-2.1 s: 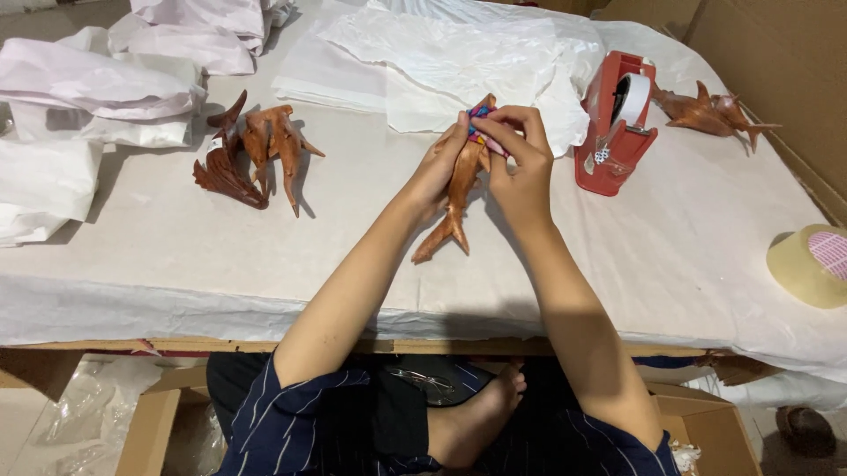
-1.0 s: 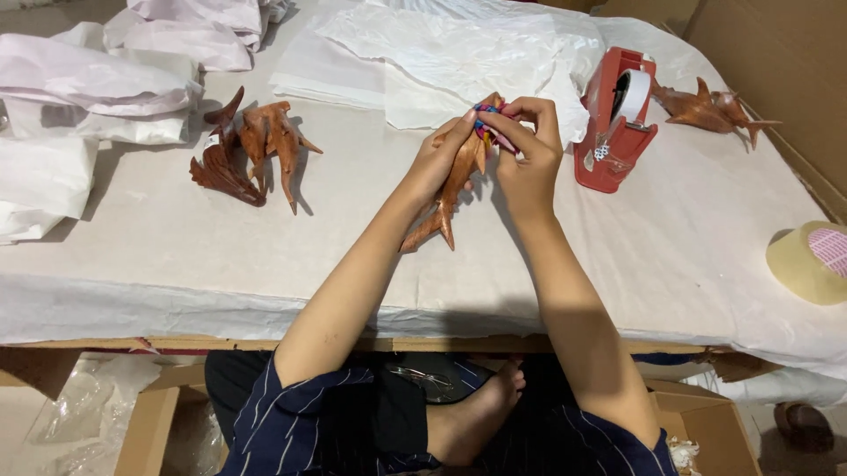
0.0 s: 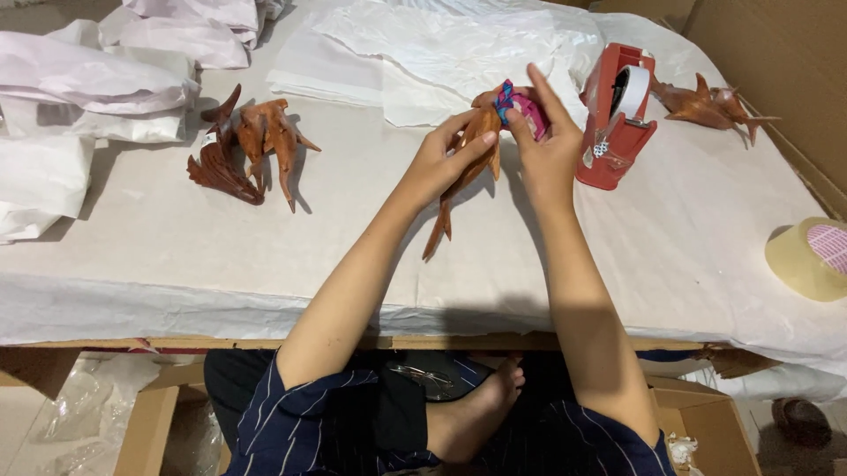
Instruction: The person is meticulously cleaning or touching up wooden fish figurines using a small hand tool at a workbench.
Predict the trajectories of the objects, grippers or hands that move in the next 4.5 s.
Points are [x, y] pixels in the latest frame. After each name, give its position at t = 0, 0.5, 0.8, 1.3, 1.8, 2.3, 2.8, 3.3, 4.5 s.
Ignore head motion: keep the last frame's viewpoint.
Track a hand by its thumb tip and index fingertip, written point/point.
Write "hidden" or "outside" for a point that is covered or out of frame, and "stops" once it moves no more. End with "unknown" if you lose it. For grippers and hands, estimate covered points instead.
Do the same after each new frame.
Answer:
wooden hammerhead shark figurine: [470, 161] [486, 176] [470, 141] [467, 111] [452, 126] [451, 130] [501, 89] [490, 161] [502, 161]
small multicolored cloth: [519, 110] [514, 120] [552, 101] [547, 92] [515, 107] [506, 131] [556, 112] [529, 119] [523, 115]
left hand: [493, 132]/[493, 108] [510, 154]/[493, 139] [488, 131]/[469, 92] [471, 126]/[465, 80] [468, 125]/[484, 98] [474, 131]/[489, 115] [498, 142]/[475, 112] [521, 179]/[513, 114] [524, 191]/[511, 108]
right hand: [509, 107]/[533, 68] [507, 114]/[510, 105] [557, 93]/[563, 78] [560, 95]/[562, 75] [521, 112]/[523, 92] [505, 129]/[498, 116] [554, 100]/[551, 93] [522, 113]/[523, 101] [520, 112]/[519, 104]

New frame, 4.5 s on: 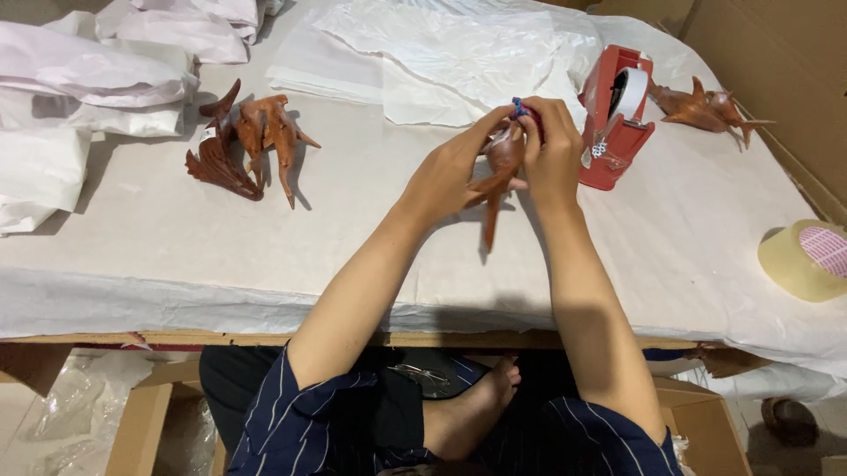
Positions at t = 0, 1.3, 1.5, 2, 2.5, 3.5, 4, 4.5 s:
wooden hammerhead shark figurine: [503, 159] [490, 151] [485, 148] [455, 137] [479, 152] [416, 94] [431, 98] [480, 123]
small multicolored cloth: [524, 114] [525, 118] [522, 121] [480, 152] [519, 123] [500, 133] [507, 124] [511, 126]
left hand: [525, 189]/[513, 106] [482, 155]/[502, 102] [479, 148]/[488, 95] [447, 155]/[461, 86] [472, 173]/[497, 105] [454, 109]/[400, 66] [431, 89]/[432, 69] [461, 107]/[495, 98]
right hand: [521, 111]/[521, 103] [518, 106]/[518, 98] [519, 108]/[519, 98] [465, 160]/[461, 142] [510, 115]/[510, 100] [495, 126]/[494, 118] [510, 114]/[509, 104] [514, 115]/[502, 95]

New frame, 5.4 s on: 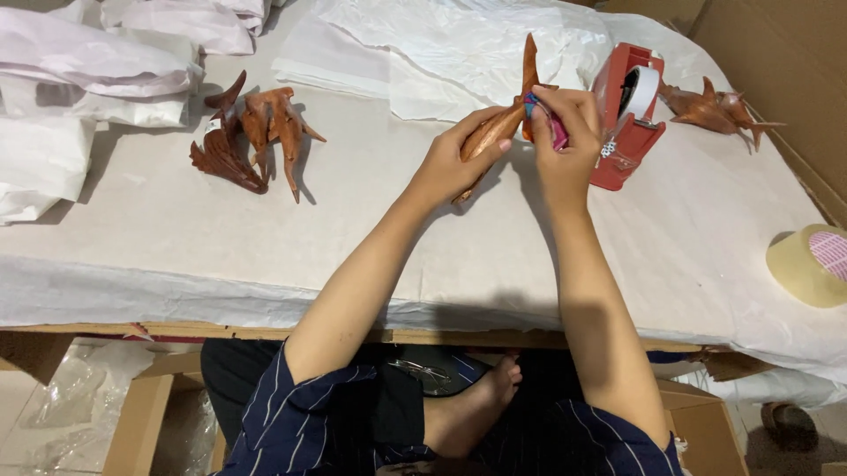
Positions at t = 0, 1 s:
small multicolored cloth: [544, 119] [563, 112]
right hand: [538, 105]/[536, 89] [556, 100]/[562, 78]

